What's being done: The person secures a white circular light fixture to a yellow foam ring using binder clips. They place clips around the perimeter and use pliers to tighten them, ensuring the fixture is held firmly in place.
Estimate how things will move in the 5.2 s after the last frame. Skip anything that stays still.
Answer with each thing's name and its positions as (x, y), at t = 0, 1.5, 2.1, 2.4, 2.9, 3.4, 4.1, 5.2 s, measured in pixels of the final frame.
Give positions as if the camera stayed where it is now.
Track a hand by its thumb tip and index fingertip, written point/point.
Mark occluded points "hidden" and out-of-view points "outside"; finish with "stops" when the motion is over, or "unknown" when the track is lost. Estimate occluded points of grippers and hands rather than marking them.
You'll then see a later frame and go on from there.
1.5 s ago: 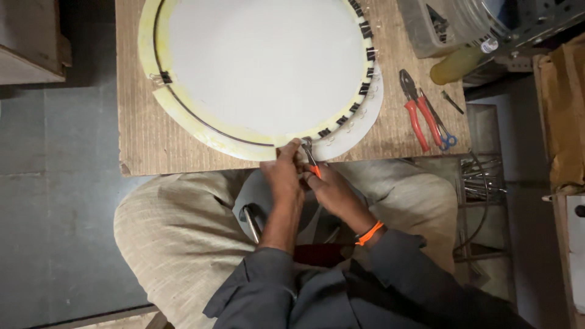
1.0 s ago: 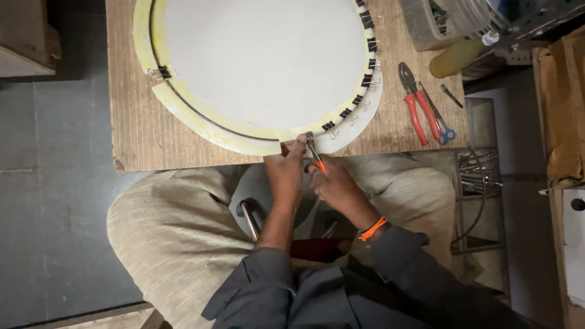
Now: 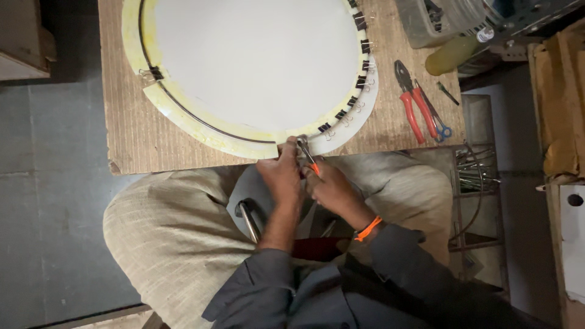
left hand: (291, 139)/(291, 148) (296, 137)/(294, 141) (282, 140)/(285, 145) (277, 136)/(279, 147) (280, 139)/(281, 145) (280, 138)/(280, 139) (284, 137)/(277, 140) (286, 138)/(284, 139)
right hand: (306, 173)/(304, 171) (304, 172)/(302, 152) (306, 168)/(308, 171) (303, 166)/(307, 167) (300, 175)/(295, 164) stops

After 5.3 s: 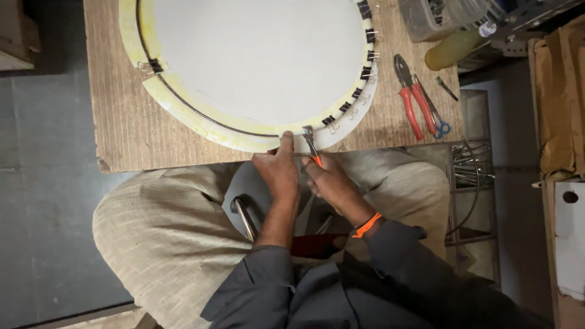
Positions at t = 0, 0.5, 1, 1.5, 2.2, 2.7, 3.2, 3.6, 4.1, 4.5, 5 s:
white round fixture with yellow clipped rim: (256, 41) (258, 44) (262, 37) (257, 39) (267, 39) (272, 44) (277, 45) (276, 45) (268, 43) (270, 47) (269, 48)
left hand: (288, 132)/(285, 132) (290, 134)/(290, 138) (297, 145)/(297, 140) (282, 138)/(284, 141) (283, 131)/(282, 142) (286, 133)/(285, 139) (288, 133)/(285, 130) (291, 135)/(288, 132) (293, 134)/(290, 138) (293, 136)/(290, 136) (292, 135)/(288, 133)
right hand: (306, 159)/(301, 164) (301, 167)/(297, 157) (307, 158)/(304, 157) (306, 163)/(314, 170) (309, 163)/(317, 165) (305, 169)/(301, 157) (306, 175)/(302, 153) (304, 168)/(304, 162) (311, 167)/(309, 163) (308, 174)/(303, 154) (310, 169)/(310, 159)

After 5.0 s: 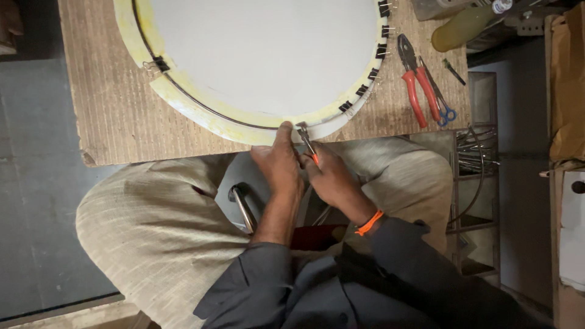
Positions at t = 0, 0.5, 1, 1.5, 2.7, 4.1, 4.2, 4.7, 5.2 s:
white round fixture with yellow clipped rim: (260, 29) (254, 18) (254, 20) (250, 35) (271, 24) (282, 20) (283, 18) (282, 17) (288, 19)
orange-handled pincer pliers: (313, 152) (317, 141) (325, 144) (316, 153) (319, 146) (328, 145) (329, 144) (328, 145) (355, 140)
left hand: (286, 123)/(282, 121) (295, 123)/(294, 121) (292, 130)/(293, 127) (285, 125)/(274, 129) (275, 121)/(271, 133) (285, 119)/(287, 132) (289, 120)/(292, 131) (293, 122)/(297, 125) (301, 124)/(306, 126)
right hand: (305, 159)/(305, 148) (307, 150)/(301, 150) (314, 155)/(317, 161) (308, 163)/(310, 157) (310, 159)/(314, 164) (321, 159)/(321, 161) (324, 158)/(322, 159) (319, 151)/(314, 151) (352, 154)/(344, 152)

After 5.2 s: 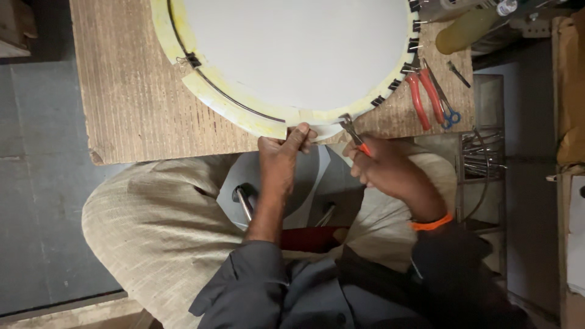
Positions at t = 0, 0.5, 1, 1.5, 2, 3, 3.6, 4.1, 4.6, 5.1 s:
white round fixture with yellow clipped rim: (292, 19) (284, 21) (292, 22) (282, 23) (277, 26) (293, 23) (298, 24) (297, 30) (300, 27) (294, 28)
orange-handled pincer pliers: (358, 143) (353, 146) (358, 113) (295, 98) (286, 93) (308, 98) (324, 134) (339, 167) (355, 117) (343, 121)
left hand: (304, 125)/(308, 128) (303, 126)/(307, 133) (301, 124)/(306, 129) (302, 122)/(297, 121) (298, 121)/(291, 120) (298, 125)/(295, 119) (289, 120)/(296, 126) (295, 123)/(297, 127) (304, 129)/(305, 120) (300, 122)/(301, 120)
right hand: (355, 156)/(347, 154) (348, 162)/(340, 154) (347, 135)/(348, 128) (294, 110)/(294, 101) (287, 106)/(288, 102) (306, 116)/(313, 113) (321, 135)/(326, 125) (336, 173)/(327, 166) (341, 120)/(337, 112) (325, 125)/(324, 119)

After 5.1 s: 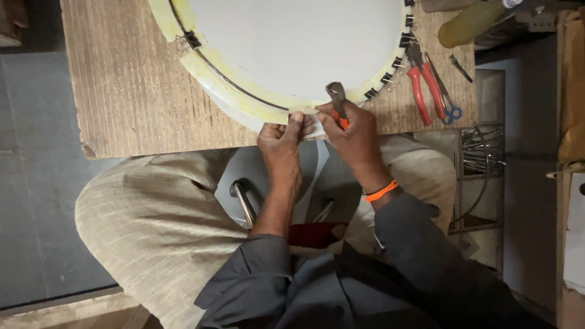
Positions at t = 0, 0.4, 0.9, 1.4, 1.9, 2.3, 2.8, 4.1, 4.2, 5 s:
white round fixture with yellow clipped rim: (290, 15) (289, 16) (292, 23) (292, 25) (291, 24) (292, 21) (253, 19) (258, 8) (259, 9) (270, 9)
orange-handled pincer pliers: (341, 112) (335, 118) (324, 164) (327, 148) (327, 143) (329, 144) (316, 137) (334, 129) stops
left hand: (297, 114)/(298, 111) (293, 111)/(296, 122) (302, 116)/(302, 127) (310, 116)/(308, 121) (312, 118)/(313, 127) (313, 115)/(311, 120) (293, 110)/(279, 104) (302, 119)/(303, 114) (296, 117)/(298, 114) (301, 113)/(301, 120)
right hand: (323, 117)/(321, 110) (320, 122)/(317, 115) (320, 166)/(312, 165) (323, 153)/(313, 145) (323, 145)/(325, 137) (319, 145)/(316, 151) (310, 147)/(301, 142) (323, 135)/(323, 146) stops

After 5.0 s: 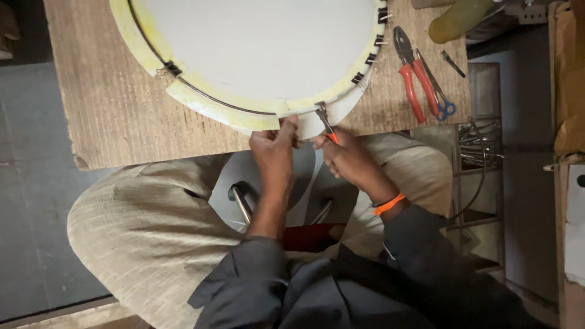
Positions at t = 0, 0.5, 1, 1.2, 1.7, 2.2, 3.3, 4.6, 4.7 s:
white round fixture with yellow clipped rim: (255, 14) (269, 30) (272, 39) (269, 42) (262, 57) (271, 71) (276, 79) (282, 86) (283, 87)
orange-handled pincer pliers: (329, 130) (342, 132) (357, 129) (374, 112) (324, 128) (293, 123) (302, 105) (318, 113) (318, 113)
left hand: (291, 118)/(292, 125) (269, 142)/(266, 128) (285, 134)/(283, 123) (287, 137)/(286, 127) (260, 153)/(260, 141) (278, 144)/(280, 133) (278, 145)/(283, 134) (284, 143)/(288, 139) (287, 140)/(287, 137)
right hand: (319, 139)/(318, 149) (335, 141)/(335, 150) (356, 141)/(349, 140) (368, 125)/(370, 107) (319, 135)/(322, 124) (295, 134)/(292, 116) (313, 93)/(291, 85) (321, 99)/(329, 97) (322, 100)/(333, 100)

